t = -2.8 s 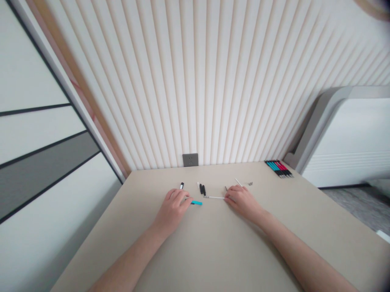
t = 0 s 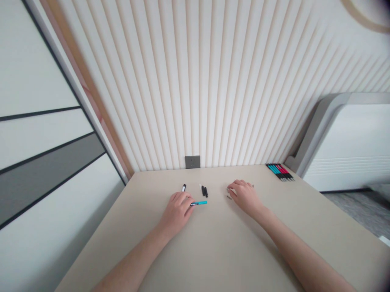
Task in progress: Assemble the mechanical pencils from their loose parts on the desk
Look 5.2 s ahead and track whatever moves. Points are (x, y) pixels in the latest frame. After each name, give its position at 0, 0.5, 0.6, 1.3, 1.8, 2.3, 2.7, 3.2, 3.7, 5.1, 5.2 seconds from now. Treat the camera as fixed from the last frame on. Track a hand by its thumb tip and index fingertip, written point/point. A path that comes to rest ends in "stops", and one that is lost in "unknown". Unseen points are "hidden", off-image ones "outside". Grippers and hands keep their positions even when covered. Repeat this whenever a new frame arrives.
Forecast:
thin white inner tube: (236, 187) (236, 188) (236, 188) (236, 188) (236, 188) (236, 188) (236, 188) (236, 188) (239, 187) (216, 196) (217, 196)
small white plastic insert: (200, 186) (205, 190) (207, 191) (216, 199) (217, 197) (214, 199) hidden hidden hidden hidden hidden
right hand: (230, 189)/(228, 190) (200, 184)/(201, 186) (200, 184)/(201, 186) (219, 196)/(217, 194) (218, 198)/(217, 197) (215, 202)/(214, 201) (214, 202)/(212, 202) (224, 196)/(220, 196) (242, 192)/(242, 196) (226, 195)/(222, 197) (226, 195)/(222, 197)

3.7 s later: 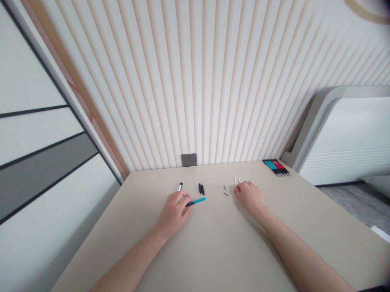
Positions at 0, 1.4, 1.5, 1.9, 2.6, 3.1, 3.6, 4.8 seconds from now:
thin white inner tube: (236, 184) (213, 193) (213, 193) (212, 195) (211, 203) (213, 205) (212, 205) (209, 193)
right hand: (239, 189)/(239, 193) (223, 192)/(219, 195) (223, 192)/(219, 195) (222, 194)/(218, 197) (214, 204)/(210, 202) (212, 204)/(210, 207) (212, 203)/(209, 200) (208, 198)/(203, 193)

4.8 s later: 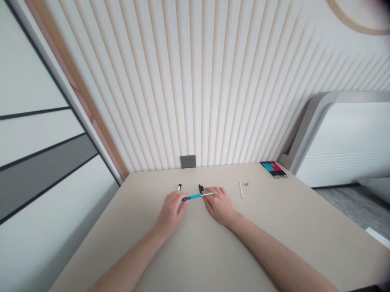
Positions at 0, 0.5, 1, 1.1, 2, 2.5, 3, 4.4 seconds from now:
black grip sleeve: (200, 189) (211, 191) (208, 200) (207, 203) (214, 197) (220, 190) (215, 194) (215, 194)
small metal spring: hidden hidden hidden hidden hidden hidden (224, 194) (215, 198)
right hand: (206, 199)/(202, 195) (210, 196)/(207, 193) (209, 204)/(208, 199) (210, 204)/(208, 200) (218, 197)/(215, 198) (225, 193)/(225, 194) (226, 194)/(226, 197) (219, 197)/(217, 200)

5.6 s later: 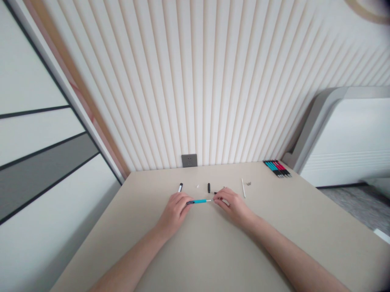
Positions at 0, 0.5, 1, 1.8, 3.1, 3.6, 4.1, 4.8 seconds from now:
thin white inner tube: (209, 200) (207, 196) (204, 194) (204, 195) (204, 195) (204, 194) (204, 194) hidden
black grip sleeve: (216, 193) (219, 194) (219, 190) (217, 193) (222, 184) (219, 192) (218, 193) (210, 198)
right hand: (216, 201)/(213, 202) (224, 197)/(220, 194) (225, 192)/(221, 191) (222, 194)/(218, 193) (225, 187)/(220, 183) (223, 193)/(216, 191) (223, 193)/(216, 191) (216, 200)/(210, 197)

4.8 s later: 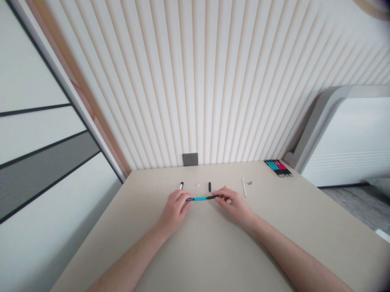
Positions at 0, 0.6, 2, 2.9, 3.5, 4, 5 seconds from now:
black grip sleeve: (211, 197) (217, 204) (219, 197) (215, 193) (215, 195) (215, 197) (213, 199)
right hand: (216, 199)/(211, 196) (213, 207)/(208, 205) (217, 200)/(216, 197) (220, 195)/(216, 194) (217, 197)/(218, 203) (219, 192)/(221, 207) (217, 200)/(217, 205)

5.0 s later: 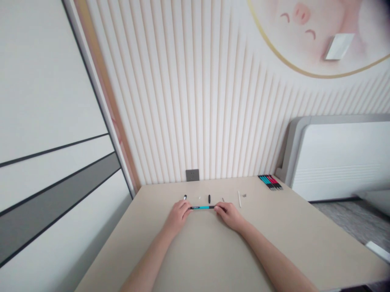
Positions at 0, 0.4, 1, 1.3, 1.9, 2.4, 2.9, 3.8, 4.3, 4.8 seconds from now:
silver cone tip: (244, 195) (244, 195) (244, 195) (244, 195) (244, 195) (240, 194) (235, 192) (217, 206) stops
right hand: (215, 207)/(216, 213) (216, 206)/(214, 211) (215, 208)/(214, 212) (214, 208)/(213, 212) (217, 207)/(214, 209) (246, 194)/(243, 190) (234, 193)/(232, 194) (217, 207)/(215, 207) (217, 208)/(216, 212) (218, 207)/(219, 217)

